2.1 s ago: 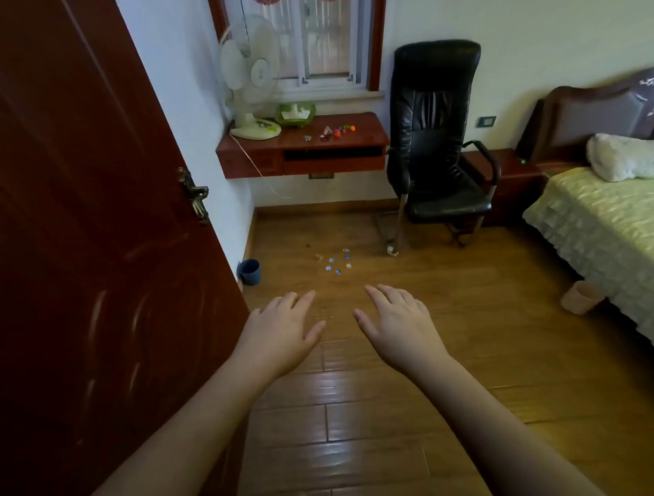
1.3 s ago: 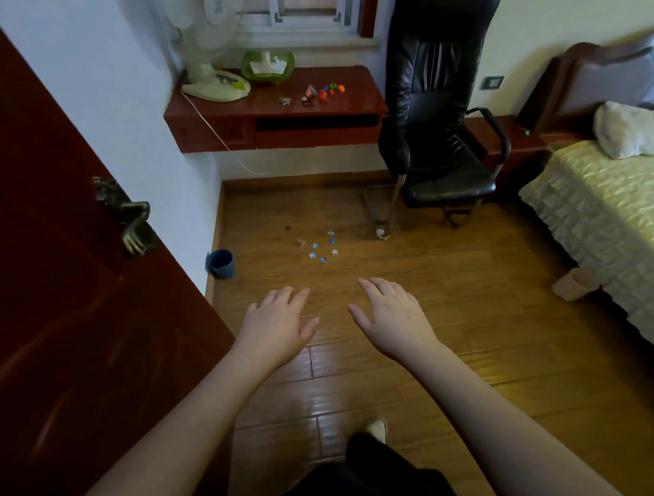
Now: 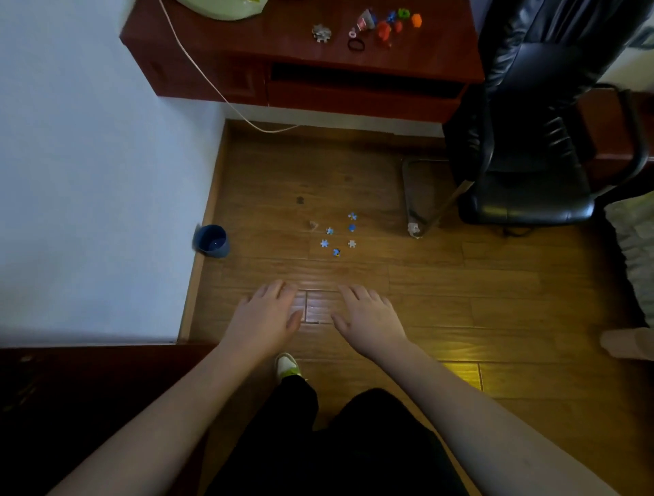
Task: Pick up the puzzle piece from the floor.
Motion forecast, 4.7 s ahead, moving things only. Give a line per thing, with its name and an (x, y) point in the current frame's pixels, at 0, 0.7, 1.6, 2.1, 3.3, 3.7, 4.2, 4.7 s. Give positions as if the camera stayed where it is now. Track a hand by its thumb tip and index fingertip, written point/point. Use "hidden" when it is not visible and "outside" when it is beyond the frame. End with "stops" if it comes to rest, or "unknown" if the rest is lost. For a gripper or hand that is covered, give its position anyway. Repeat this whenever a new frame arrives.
left hand: (302, 308)/(300, 278) (305, 308)/(299, 291) (294, 328)/(289, 316) (302, 326)/(297, 319) (336, 257)/(335, 247) (323, 241)/(322, 239) (325, 242)/(326, 238) (324, 248)/(328, 238)
right hand: (332, 309)/(339, 281) (320, 310)/(322, 293) (319, 323)/(316, 318) (319, 315)/(315, 317) (370, 249)/(364, 253) (356, 232)/(352, 237) (352, 238)/(351, 236) (349, 249)/(353, 240)

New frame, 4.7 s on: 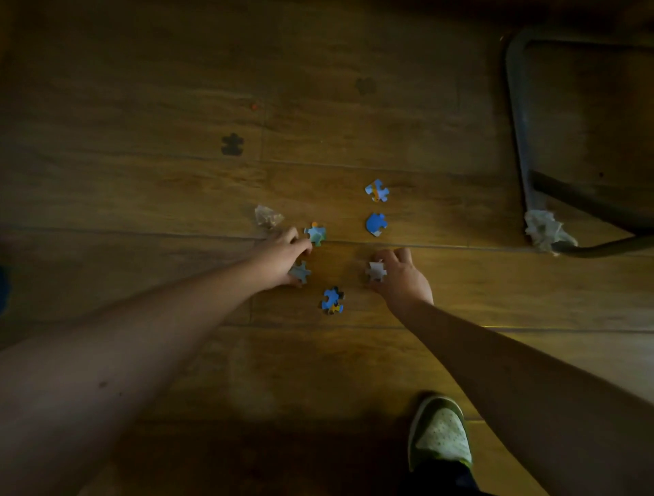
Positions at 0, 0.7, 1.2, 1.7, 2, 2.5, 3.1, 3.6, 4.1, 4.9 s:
light blue puzzle piece: (300, 272) (297, 246) (318, 232) (320, 236) hidden hidden hidden hidden hidden hidden
blue and teal puzzle piece: (316, 234) (316, 234) (322, 235) (324, 239) (335, 243) hidden hidden hidden hidden hidden
beige puzzle piece: (377, 271) (354, 290) (337, 304) (342, 292) (360, 250) (343, 230) (335, 227) (316, 218) (313, 219) hidden
blue and yellow puzzle piece: (332, 300) (331, 296) (338, 278) (346, 260) (350, 249) (333, 237) (326, 234) (308, 226) (303, 228) hidden
deep blue puzzle piece: (376, 223) (376, 223) (376, 223) (376, 223) (376, 223) (376, 223) (376, 222) (369, 200) (368, 197) (324, 197)
blue and orange puzzle piece: (377, 190) (377, 190) (377, 190) (377, 190) (377, 190) (377, 190) (377, 190) (376, 191) (374, 189) (330, 187)
left hand: (298, 282)/(309, 250) (299, 250)/(310, 226) (321, 241)/(325, 216) (324, 246)/(327, 225) (344, 231)/(344, 236) (348, 201)/(351, 225) (337, 215)/(342, 216) (314, 202)/(326, 215) (309, 203)/(322, 216) (314, 158)/(341, 188)
right hand: (368, 283)/(377, 257) (324, 313)/(326, 286) (330, 317)/(337, 280) (334, 292)/(340, 281) (367, 238)/(360, 245) (385, 210)/(381, 214) (372, 227)/(382, 215) (368, 199)/(384, 186) (367, 195)/(385, 184) (333, 185)/(336, 182)

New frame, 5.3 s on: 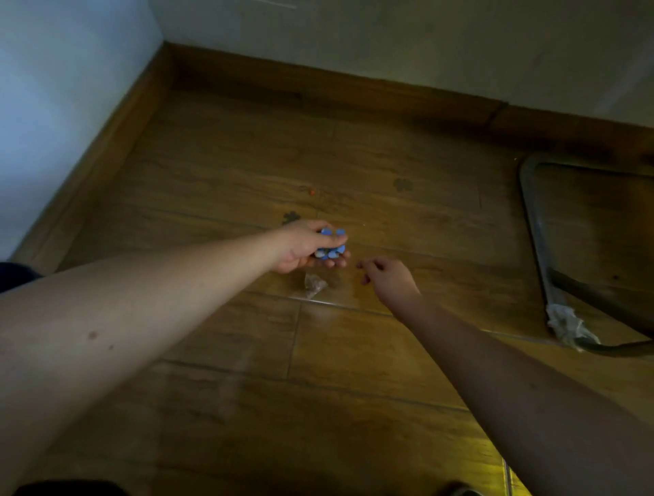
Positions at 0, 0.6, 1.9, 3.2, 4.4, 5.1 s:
deep blue puzzle piece: (330, 243) (244, 240) (252, 235) hidden hidden hidden
dark brown puzzle piece: (291, 217) (291, 217) (289, 217) (317, 218) hidden hidden
grey-brown puzzle piece: (403, 185) (403, 185) (403, 185) (402, 184) (295, 221) (275, 233)
left hand: (346, 237)/(344, 239) (261, 241)/(261, 238) (255, 232)/(260, 219) (314, 213)/(322, 210) (288, 210)/(302, 214) (272, 209)/(281, 215)
right hand: (364, 261)/(355, 267) (328, 217)/(332, 222) (291, 225)/(296, 210) (396, 184)/(414, 186) (315, 214)/(317, 202) (308, 189)/(314, 181)

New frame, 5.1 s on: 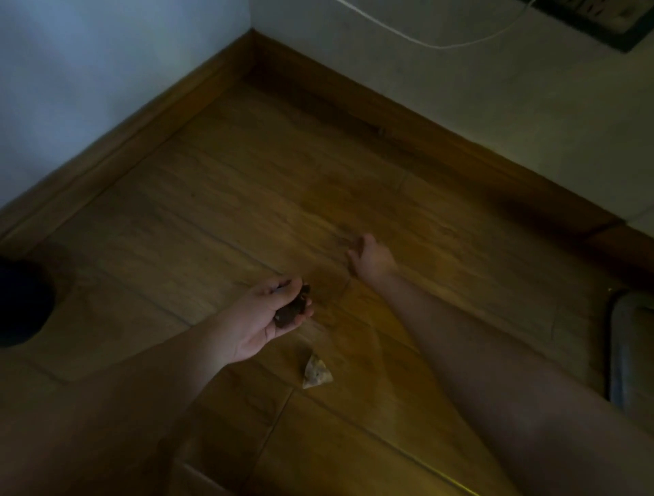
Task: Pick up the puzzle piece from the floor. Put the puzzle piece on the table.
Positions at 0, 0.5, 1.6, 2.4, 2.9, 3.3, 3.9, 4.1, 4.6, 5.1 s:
grey-brown puzzle piece: (291, 309) (273, 297) outside hidden hidden hidden hidden hidden hidden hidden
crumpled triangular wrapper: (316, 372) (316, 372) outside hidden hidden hidden hidden hidden hidden hidden
left hand: (298, 282)/(307, 284) (279, 270)/(289, 275) (172, 446)/(198, 453) unknown
right hand: (350, 247)/(360, 237) (349, 264)/(343, 271) (333, 474)/(322, 495) unknown

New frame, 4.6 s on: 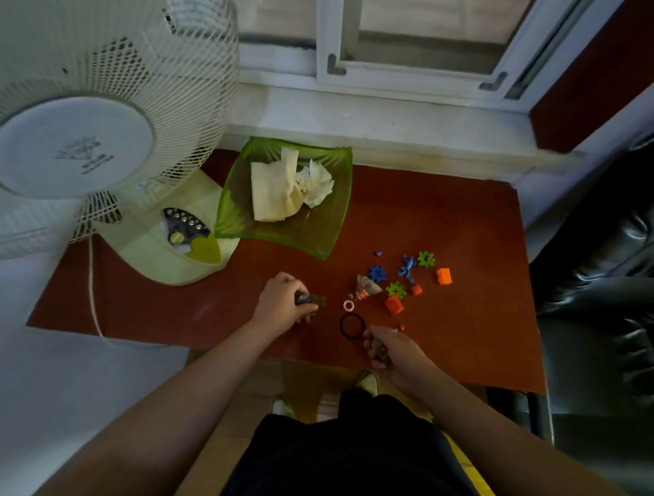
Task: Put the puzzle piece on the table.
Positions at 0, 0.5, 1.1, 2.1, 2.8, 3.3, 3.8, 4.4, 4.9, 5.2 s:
crumpled triangular wrapper: (379, 349) (395, 338) (385, 343) hidden hidden (426, 337) (395, 332) (416, 312) stops
small stack of puzzle pieces: (309, 305) (310, 301) (303, 302) (309, 315) (304, 317) (306, 321) (301, 319) (304, 321) (317, 313) (317, 314)
green gear-shaped toy: (395, 290) (395, 290) (395, 290) (395, 290) (395, 290) (395, 290) (395, 290) (395, 290) (394, 292) (400, 309)
left hand: (316, 305)/(304, 295) (318, 304)/(309, 298) (313, 302)/(299, 286) (319, 326)/(302, 301) (317, 324)/(298, 319) (316, 316)/(314, 308) (310, 312)/(311, 307) (314, 313)/(315, 310) (326, 306)/(327, 300) (325, 306)/(325, 297)
right hand: (369, 329)/(364, 338) (382, 316)/(377, 325) (372, 322)/(368, 331) (422, 307)/(415, 315) (400, 325)/(404, 325) (418, 312)/(419, 323) (388, 304)/(389, 321) (416, 284)/(402, 289) (383, 307)/(398, 296) (400, 288)/(396, 294)

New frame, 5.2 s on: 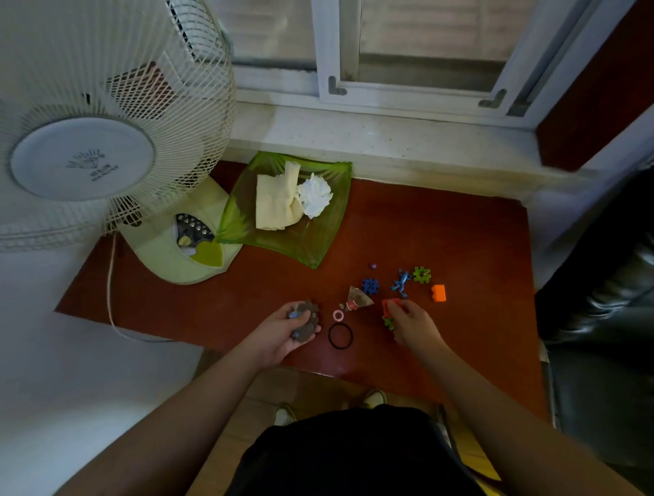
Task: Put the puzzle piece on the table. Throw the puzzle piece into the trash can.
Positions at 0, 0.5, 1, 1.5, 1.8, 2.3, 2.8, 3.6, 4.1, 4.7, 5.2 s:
crumpled triangular wrapper: (398, 329) (396, 331) (355, 344) (273, 421) (205, 488) (150, 490) (121, 454) (161, 450) (174, 423) (182, 412) (146, 441)
small stack of puzzle pieces: (305, 321) (296, 326) (254, 364) (171, 447) outside outside outside (129, 483) (162, 443) hidden hidden
red toy block: (389, 307) (380, 300) (336, 314) (242, 400) (160, 475) (102, 485) (77, 454) (136, 439) (152, 417) (160, 407) (120, 434)
left hand: (310, 314)/(314, 305) (297, 313)/(302, 311) (248, 352)/(258, 346) (158, 441)/(164, 425) outside outside outside (128, 480)/(131, 473) (160, 445)/(162, 444) (156, 437)/(166, 437) (132, 455)/(129, 452)
right hand: (388, 301)/(386, 308) (381, 293)/(381, 307) (340, 298)/(341, 326) (250, 373)/(249, 400) (173, 443)/(173, 466) (110, 458)/(119, 479) (87, 431)/(95, 453) (145, 422)/(148, 438) (159, 403)/(164, 417) (167, 392)/(173, 406) (125, 420)/(132, 428)

